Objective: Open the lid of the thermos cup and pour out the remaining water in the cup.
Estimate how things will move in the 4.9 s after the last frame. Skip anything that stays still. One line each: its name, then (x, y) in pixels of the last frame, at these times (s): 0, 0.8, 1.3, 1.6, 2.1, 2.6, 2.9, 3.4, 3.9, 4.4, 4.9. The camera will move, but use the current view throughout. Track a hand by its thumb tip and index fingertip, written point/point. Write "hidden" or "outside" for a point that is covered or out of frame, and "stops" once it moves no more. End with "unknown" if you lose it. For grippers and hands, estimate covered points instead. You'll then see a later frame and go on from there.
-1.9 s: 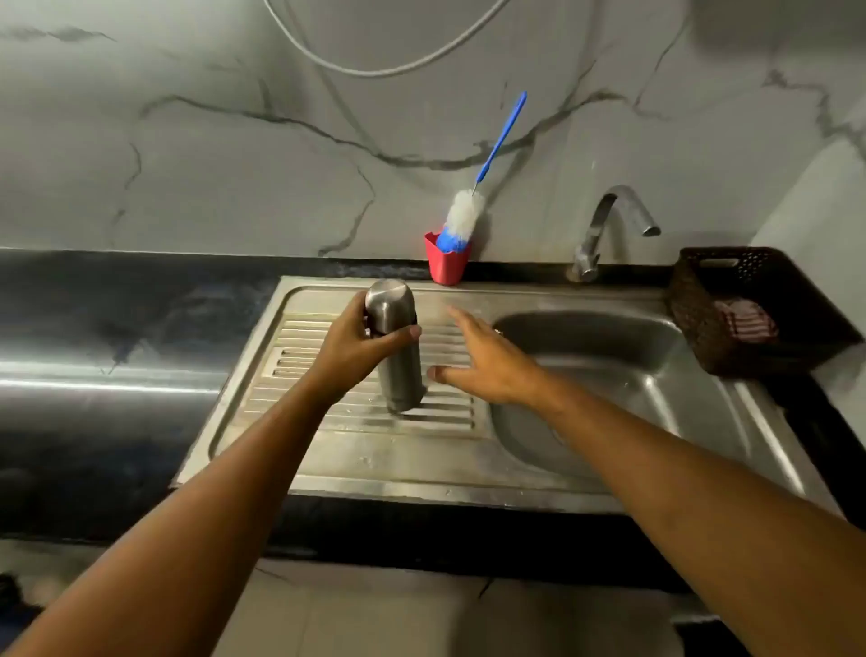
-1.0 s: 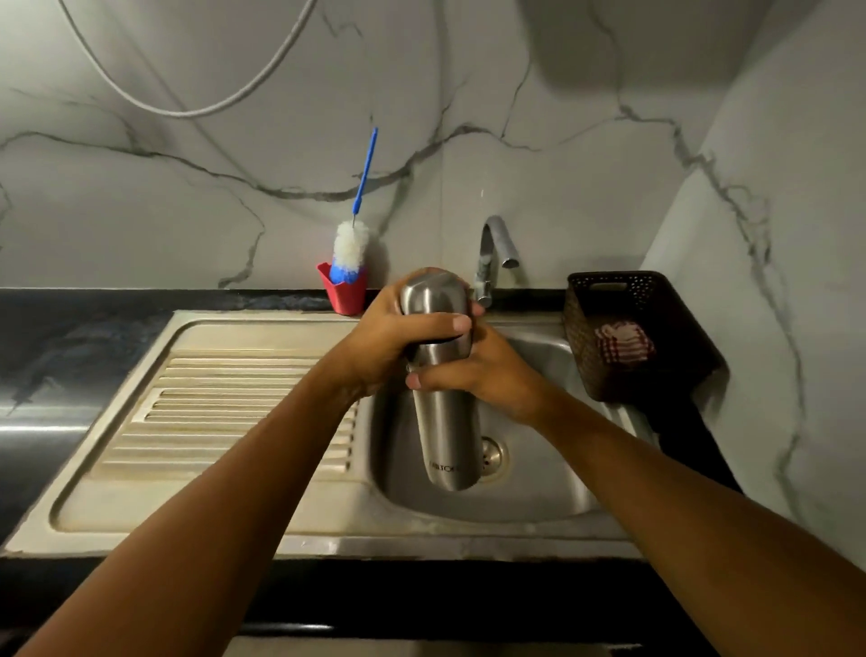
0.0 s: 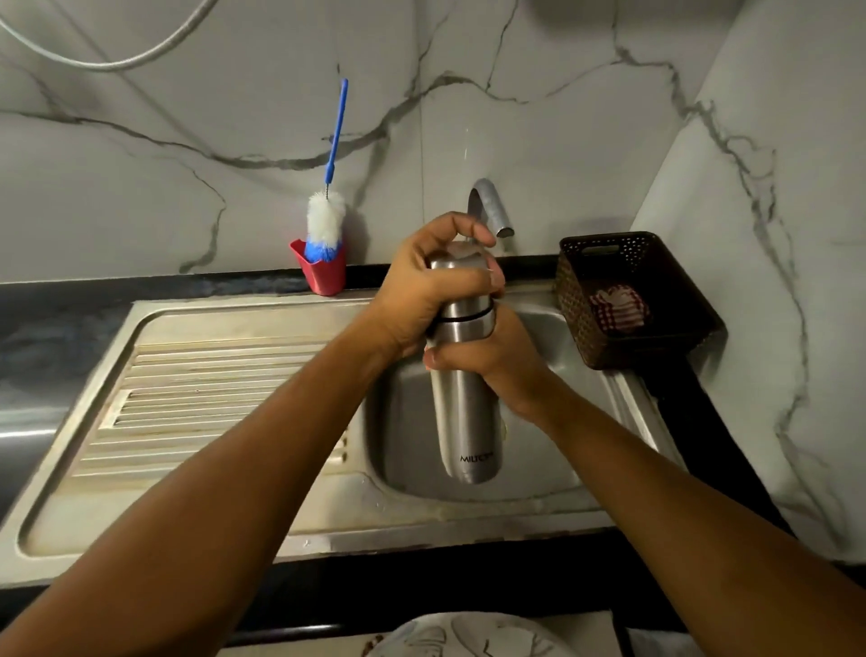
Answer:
stainless steel thermos body: (464, 393) (468, 383) (487, 377) (472, 393) (484, 381) (472, 372) (461, 380) (469, 394) (478, 395) (469, 393) (453, 394)
steel thermos cup lid: (459, 275) (448, 256) (477, 275) (476, 292) (485, 294) (469, 285) (445, 295) (434, 331) (450, 331) (378, 317) (307, 433)
left hand: (496, 285)/(487, 245) (482, 256)/(472, 214) (513, 273)/(478, 220) (499, 328)/(506, 257) (476, 326)/(461, 263) (465, 319)/(458, 232) (467, 327)/(451, 271) (433, 340)/(461, 301) (445, 351)/(478, 295) (398, 309)/(378, 293) (330, 452)/(305, 411)
right hand: (429, 359)/(428, 308) (428, 372)/(432, 324) (439, 363)/(471, 313) (438, 387)/(455, 328) (446, 379)/(473, 311) (434, 370)/(460, 304) (425, 383)/(441, 311) (428, 403)/(445, 338) (436, 402)/(453, 335) (433, 404)/(450, 345) (420, 405)/(436, 352)

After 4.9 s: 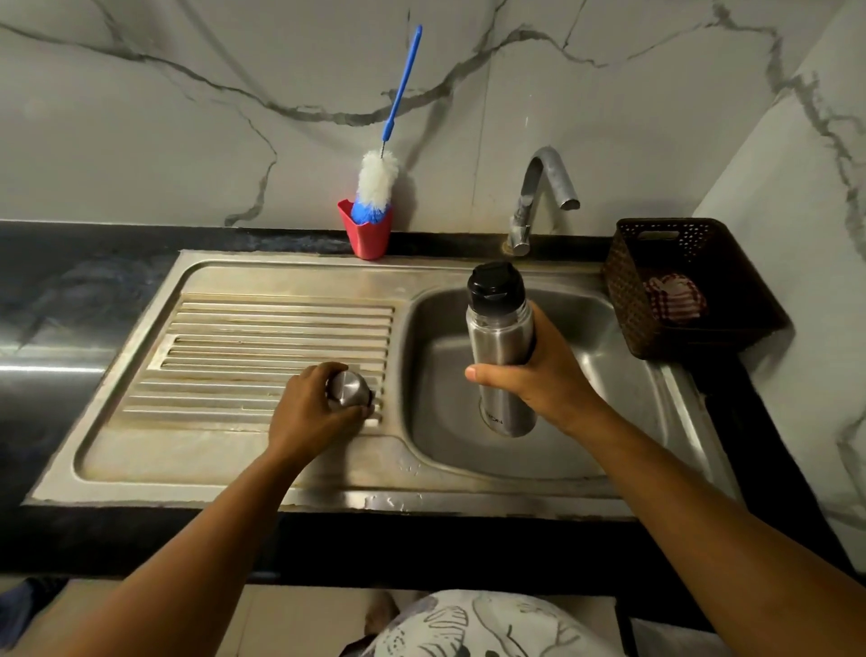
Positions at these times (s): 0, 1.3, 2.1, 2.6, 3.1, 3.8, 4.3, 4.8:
stainless steel thermos body: (503, 366) (541, 368) (536, 365) (529, 382) (534, 364) (529, 364) (528, 366) (519, 361)
black thermos stopper: (495, 287) (564, 275) (561, 260) (542, 268) (561, 263) (546, 264) (550, 267) (532, 266)
left hand: (367, 413)/(345, 371) (594, 313)/(595, 283) (598, 297)/(589, 263) (579, 314)/(581, 264) (607, 301)/(576, 244) (573, 300)/(565, 223) (585, 305)/(565, 220) (552, 304)/(549, 246)
right hand: (469, 374)/(489, 322) (501, 372)/(525, 306) (491, 361)/(515, 302) (497, 377)/(509, 306) (507, 303)/(544, 266) (496, 369)/(512, 302) (485, 350)/(516, 295) (474, 360)/(506, 293)

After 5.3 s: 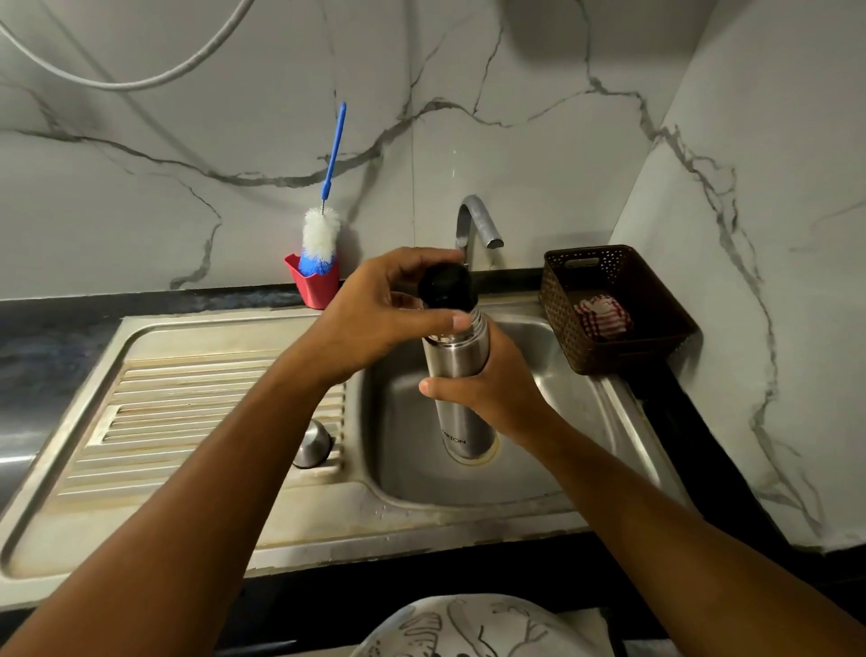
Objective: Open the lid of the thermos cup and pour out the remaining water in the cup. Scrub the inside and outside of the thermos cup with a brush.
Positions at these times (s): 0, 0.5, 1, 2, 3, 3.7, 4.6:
stainless steel thermos body: (461, 383) (454, 376) (454, 389) (505, 427) (519, 453) (499, 427) (301, 287)
black thermos stopper: (447, 287) (329, 323) (306, 391) stops
left hand: (461, 314)/(460, 256) (344, 346)/(334, 307) (333, 406)/(299, 384) (494, 402)/(487, 397) (507, 407)/(503, 430) (497, 382)/(492, 396) (324, 292)/(300, 258)
right hand: (421, 386)/(444, 327) (419, 387)/(439, 344) (422, 404)/(439, 358) (477, 393)/(482, 393) (486, 397)/(484, 423) (484, 365)/(484, 393) (320, 207)/(313, 205)

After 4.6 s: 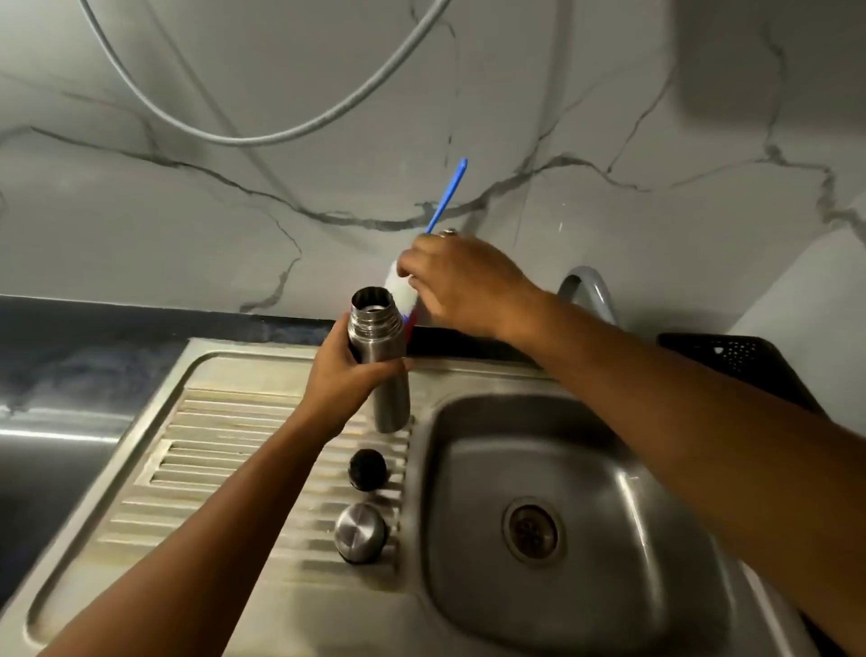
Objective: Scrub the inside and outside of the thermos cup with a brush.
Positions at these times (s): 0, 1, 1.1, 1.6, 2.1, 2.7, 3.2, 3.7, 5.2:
stainless steel thermos body: (382, 359) (359, 338) (358, 338) (359, 332) (358, 320) (446, 376) (509, 477) (543, 480) (558, 515)
blue and white bottle brush: (417, 251) (419, 263) (419, 262) (417, 259) (451, 221) (604, 356) (692, 439) (798, 437) (685, 520)
left hand: (406, 369)/(385, 325) (381, 341)/(352, 310) (381, 341)/(352, 311) (383, 334)/(354, 306) (383, 323)/(353, 293) (480, 379)/(444, 336) (548, 473)/(512, 424) (563, 515)/(542, 450) (593, 545)/(596, 491)
right hand: (420, 276)/(411, 270) (424, 240)/(421, 235) (427, 237)/(422, 234) (423, 247)/(417, 238) (480, 180)/(469, 176) (677, 412)/(685, 410) (801, 502)/(807, 504) outside (782, 561)/(813, 597)

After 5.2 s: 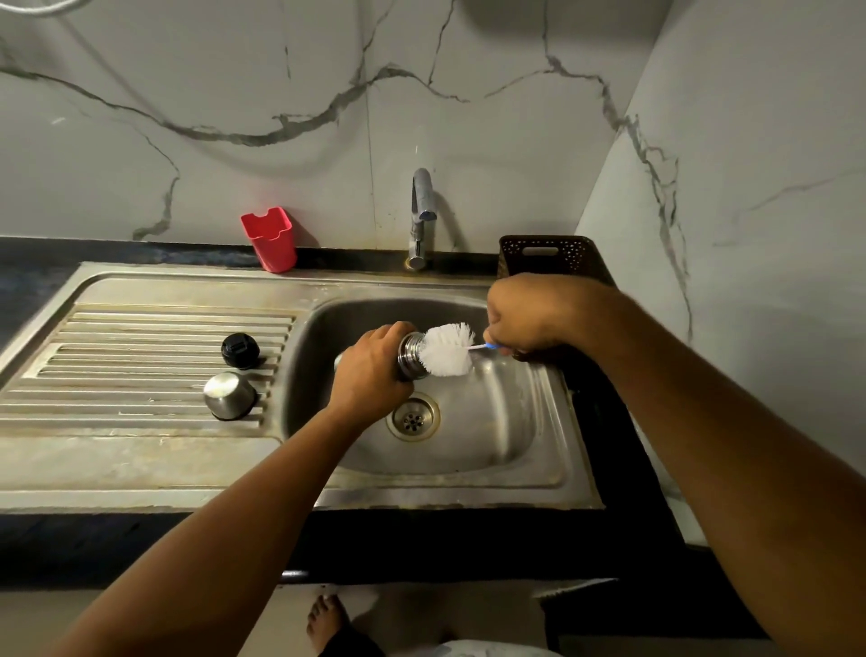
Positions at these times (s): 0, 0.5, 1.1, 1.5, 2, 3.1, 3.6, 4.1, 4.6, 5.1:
stainless steel thermos body: (383, 358) (357, 344) (370, 321) (365, 316) (369, 328) (409, 360) (412, 352) (399, 337) (379, 335) (367, 320)
blue and white bottle brush: (474, 348) (443, 364) (402, 362) (396, 368) (398, 372) (448, 382) (437, 388) (417, 375) (414, 369) (408, 377)
left hand: (412, 380)/(413, 337) (376, 306)/(386, 336) (390, 301)/(374, 322) (386, 304)/(372, 322) (382, 312)/(378, 332) (429, 340)/(410, 357) (429, 331)/(411, 350) (413, 323)/(426, 348) (401, 317)/(397, 338) (383, 309)/(394, 326)
right hand: (495, 336)/(511, 355) (463, 366)/(477, 380) (409, 373)/(413, 385) (414, 379)/(417, 401) (420, 384)/(405, 408) (460, 401)/(472, 391) (446, 398)/(440, 416) (424, 384)/(409, 400) (436, 378)/(436, 398) (426, 392)/(410, 415)

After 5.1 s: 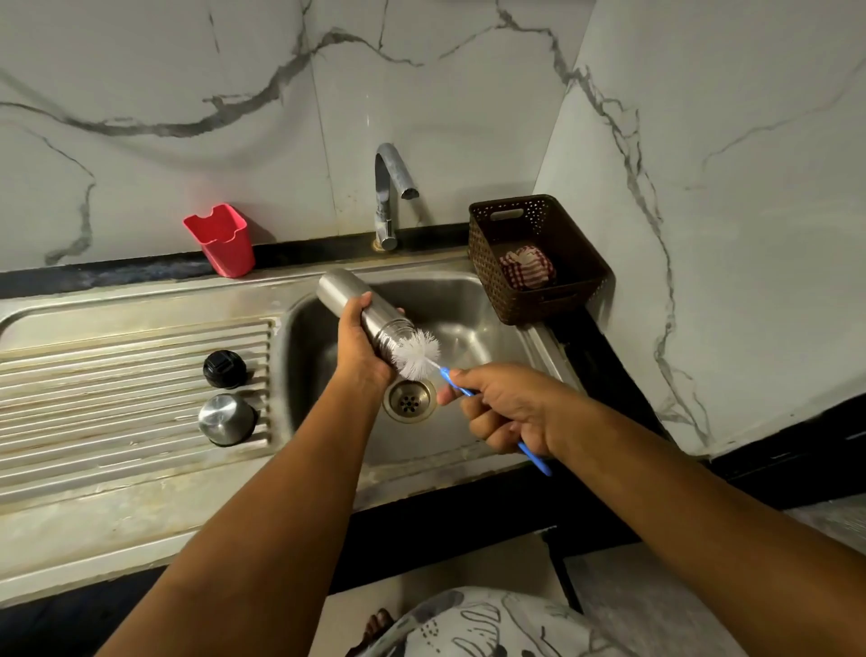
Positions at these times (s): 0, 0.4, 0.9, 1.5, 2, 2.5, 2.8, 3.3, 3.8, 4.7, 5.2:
stainless steel thermos body: (365, 313) (379, 314) (371, 329) (398, 319) (373, 326) (377, 330) (364, 319) (351, 323) (345, 316) stops
blue and white bottle brush: (434, 363) (434, 356) (440, 356) (451, 358) (447, 354) (442, 359) (439, 358) (438, 336) (434, 340) (430, 351) (424, 354)
left hand: (382, 298)/(393, 314) (390, 296)/(403, 311) (394, 305)/(384, 327) (395, 288)/(415, 310) (394, 297)/(375, 327) (396, 302)/(386, 328) (381, 295)/(376, 321) (367, 291)/(359, 317) (363, 285)/(350, 317) (364, 282)/(358, 309) (361, 284)/(355, 311)
right hand: (455, 374)/(446, 399) (447, 365)/(439, 391) (471, 359)/(469, 358) (463, 366)/(453, 388) (478, 363)/(472, 349) (454, 363)/(461, 377) (465, 363)/(469, 391) (483, 347)/(476, 335) (489, 356)/(494, 355) (475, 362)/(468, 384) (472, 364)/(465, 387)

